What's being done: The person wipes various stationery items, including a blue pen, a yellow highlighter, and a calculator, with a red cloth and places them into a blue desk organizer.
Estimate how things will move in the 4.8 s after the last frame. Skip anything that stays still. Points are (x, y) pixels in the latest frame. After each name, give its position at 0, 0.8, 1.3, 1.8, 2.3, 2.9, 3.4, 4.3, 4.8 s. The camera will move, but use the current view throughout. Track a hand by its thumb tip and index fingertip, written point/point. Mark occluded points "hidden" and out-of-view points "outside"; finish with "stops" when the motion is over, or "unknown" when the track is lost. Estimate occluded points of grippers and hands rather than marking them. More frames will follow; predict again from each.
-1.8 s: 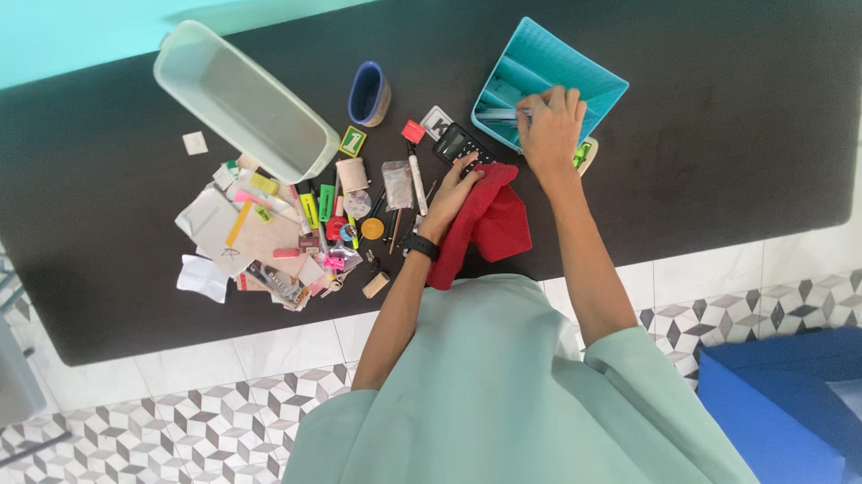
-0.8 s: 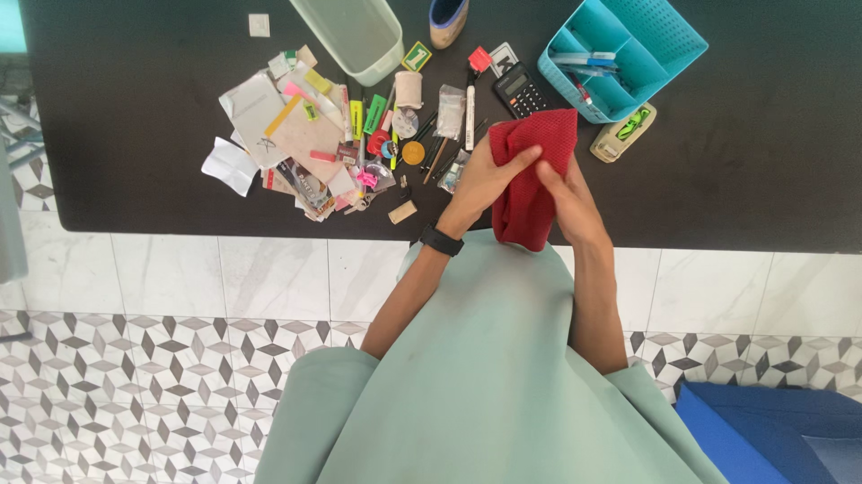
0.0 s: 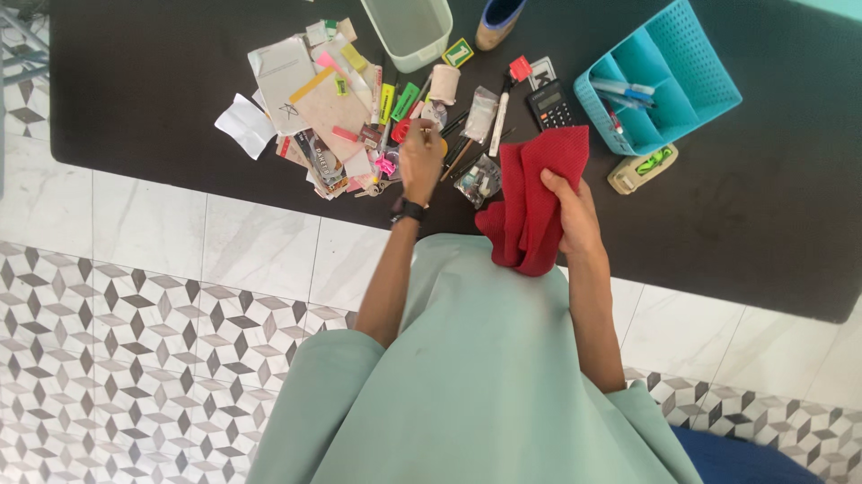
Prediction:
red cloth: (533, 199) (528, 194) (527, 195) (535, 189) (556, 228) (587, 305) (598, 271) (607, 271) (646, 232)
slim yellow highlighter: (430, 128) (430, 128) (436, 117) (459, 122) (565, 203) (615, 235) (677, 235) (694, 231) (661, 297)
left hand: (435, 126)/(432, 125) (437, 123)/(421, 114) (440, 129)/(425, 113) (459, 108)/(447, 101) (525, 141)/(563, 151) (572, 152)/(613, 155) (609, 168)/(650, 119) (614, 143)/(654, 91) (591, 180)/(653, 138)
right hand: (548, 172)/(542, 160) (540, 169)/(532, 162) (538, 169)/(533, 162) (541, 163)/(548, 140) (534, 255)/(563, 193) (592, 329)/(577, 288) (573, 289)/(610, 248) (577, 294)/(609, 248) (610, 230)/(657, 191)

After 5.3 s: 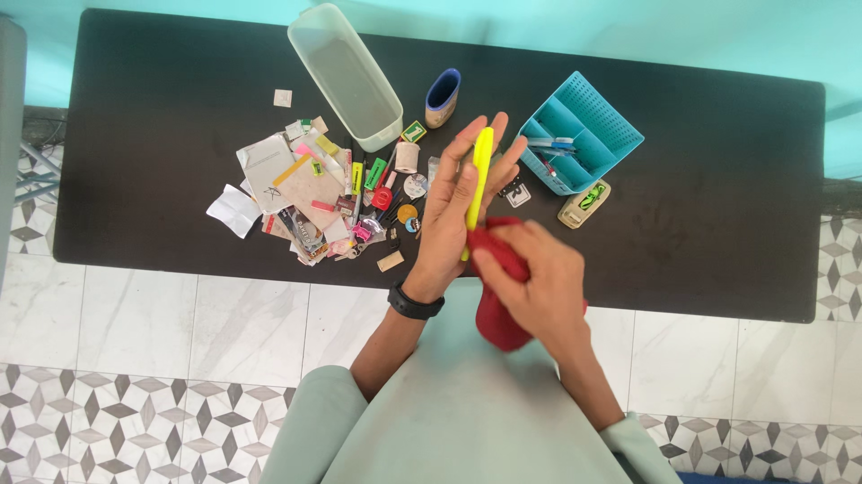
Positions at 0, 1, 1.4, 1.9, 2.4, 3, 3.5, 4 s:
red cloth: (500, 276) (500, 267) (523, 240) (535, 207) (525, 234) (507, 264) (526, 242) (525, 229)
slim yellow highlighter: (477, 188) (478, 190) (492, 208) (495, 202) (491, 202) (483, 186) (499, 196) (498, 203)
left hand: (467, 165)/(482, 121) (468, 168)/(483, 123) (494, 184)/(500, 140) (500, 192)/(493, 136) (497, 192)/(494, 140) (481, 179)/(480, 136) (492, 183)/(504, 136) (493, 183)/(501, 138)
right hand: (478, 252)/(488, 233) (478, 255)/(494, 234) (500, 226)/(520, 207) (510, 184)/(539, 167) (505, 205)/(524, 189) (489, 246)/(507, 228) (503, 229)/(525, 207) (503, 212)/(530, 191)

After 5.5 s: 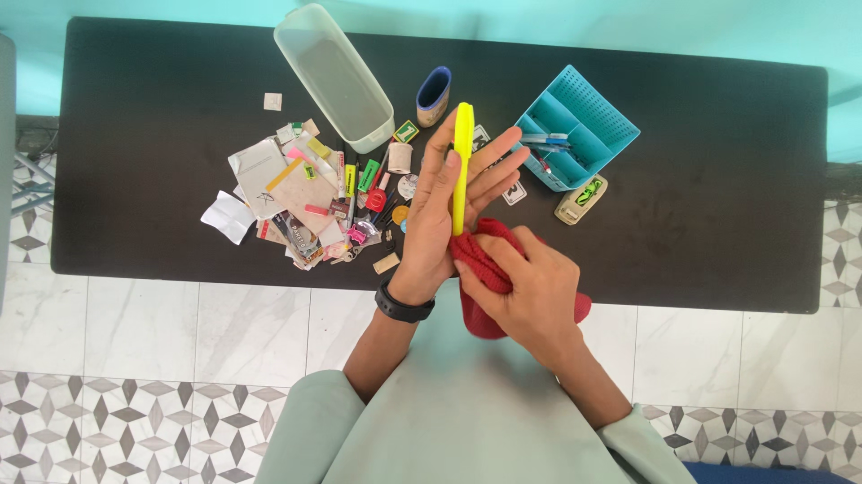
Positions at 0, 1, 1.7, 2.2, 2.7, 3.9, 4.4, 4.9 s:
red cloth: (486, 269) (498, 265) (522, 200) (472, 271) (472, 196) (404, 215) (425, 214) (430, 202)
slim yellow highlighter: (461, 169) (473, 177) (489, 218) (446, 190) (446, 201) (390, 132) (409, 175) (404, 173)
left hand: (449, 155)/(463, 112) (459, 156)/(485, 116) (480, 188)/(495, 144) (430, 168)/(446, 126) (438, 171)/(453, 134) (372, 107)/(396, 77) (399, 147)/(418, 142) (400, 145)/(407, 135)
right hand: (457, 265)/(477, 237) (473, 255)/(491, 230) (499, 183)/(526, 162) (448, 267)/(461, 243) (449, 177)/(474, 161) (381, 214)/(399, 188) (406, 206)/(425, 175) (411, 183)/(433, 161)

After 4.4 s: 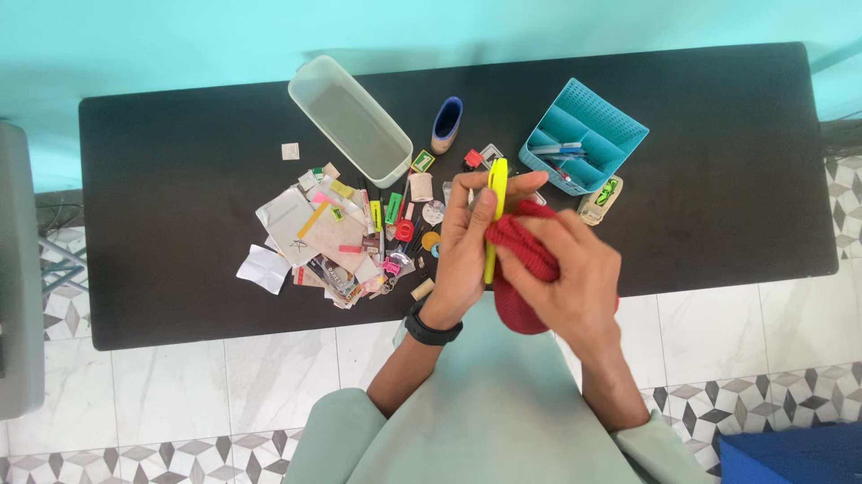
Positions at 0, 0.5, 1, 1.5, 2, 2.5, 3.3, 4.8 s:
red cloth: (523, 255) (529, 244) (518, 279) (560, 207) (510, 285) (549, 227) (513, 301) (522, 271)
slim yellow highlighter: (494, 218) (495, 219) (492, 196) (515, 231) (483, 196) (507, 212) (500, 197) (503, 219)
left hand: (484, 194)/(498, 186) (489, 194)/(492, 182) (476, 177)/(492, 142) (519, 210)/(526, 174) (471, 173)/(479, 131) (500, 200)/(507, 154) (488, 174)/(498, 129) (497, 214)/(504, 166)
right hand: (501, 250)/(518, 219) (507, 228)/(527, 205) (493, 275)/(510, 248) (538, 194)/(568, 171) (484, 286)/(500, 257) (524, 221)/(550, 191) (488, 298)/(502, 269) (498, 273)/(515, 242)

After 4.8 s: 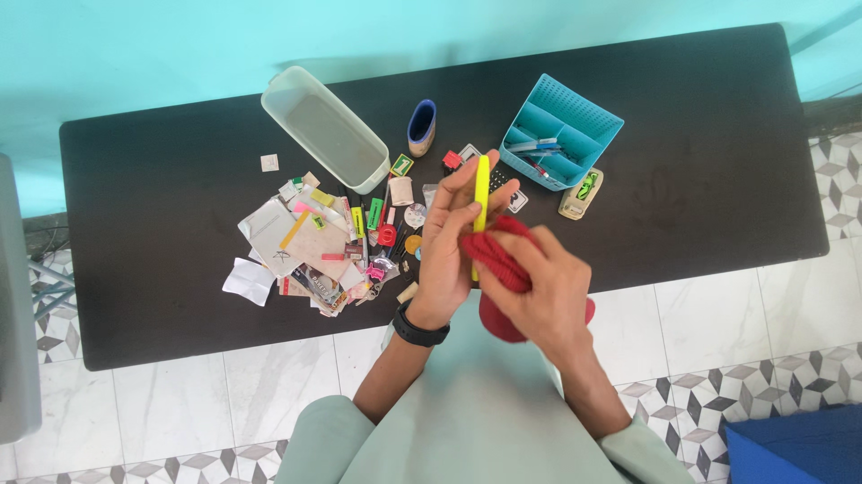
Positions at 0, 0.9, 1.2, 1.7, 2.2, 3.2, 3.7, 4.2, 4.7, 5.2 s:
red cloth: (501, 262) (492, 289) (502, 283) (495, 251) (509, 200) (533, 217) (497, 285) (526, 224) (506, 285) (537, 225)
slim yellow highlighter: (480, 212) (462, 193) (461, 195) (471, 206) (478, 216) (504, 227) (482, 200) (495, 230) (476, 208) (507, 247)
left hand: (474, 207)/(477, 161) (456, 178)/(451, 131) (459, 182)/(454, 137) (467, 196)/(470, 151) (470, 196)/(478, 155) (498, 213)/(504, 174) (476, 198)/(477, 154) (488, 210)/(497, 173) (474, 188)/(474, 160) (496, 214)/(513, 175)
right hand: (478, 266)/(492, 234) (464, 291)/(474, 263) (480, 289)/(483, 258) (470, 252)/(483, 219) (480, 197)/(506, 159) (507, 212)/(533, 183) (477, 294)/(489, 259) (500, 228)/(528, 192) (482, 298)/(497, 263) (512, 223)/(537, 190)

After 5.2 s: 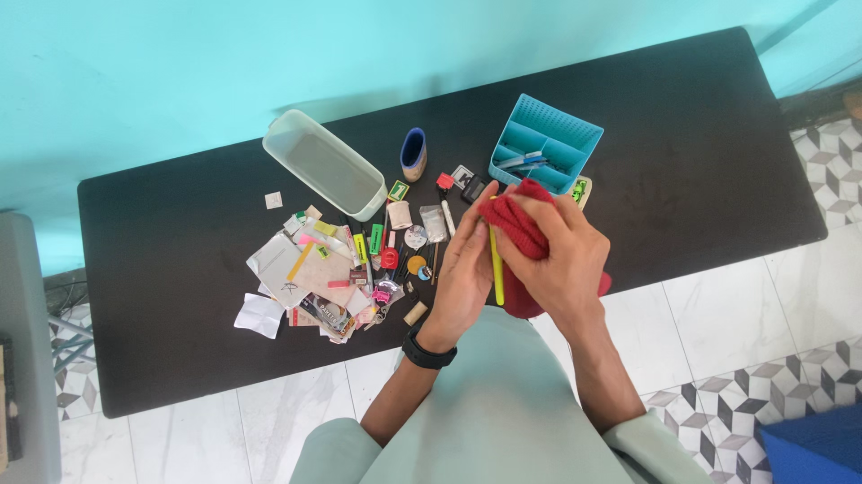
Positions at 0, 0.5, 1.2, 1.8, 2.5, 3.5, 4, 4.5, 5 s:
red cloth: (520, 231) (487, 294) (508, 229) (529, 291) (579, 233) (667, 203) (640, 273) (668, 199) (631, 267)
slim yellow highlighter: (496, 255) (459, 226) (483, 246) (503, 223) (550, 243) (624, 242) (601, 203) (621, 221) (593, 198)
left hand: (481, 225)/(495, 187) (450, 211)/(453, 174) (471, 234)/(478, 197) (502, 223)/(492, 188) (537, 228)/(535, 197) (618, 211)/(612, 173) (601, 188)/(587, 156) (619, 207)/(608, 169) (587, 192)/(578, 155)
right hand: (496, 232)/(516, 198) (474, 315)/(478, 277) (486, 224)/(509, 192) (516, 314)/(520, 280) (560, 239)/(576, 205) (641, 202)/(664, 173) (622, 286)/(628, 251) (645, 198)/(661, 166) (614, 282)/(616, 246)

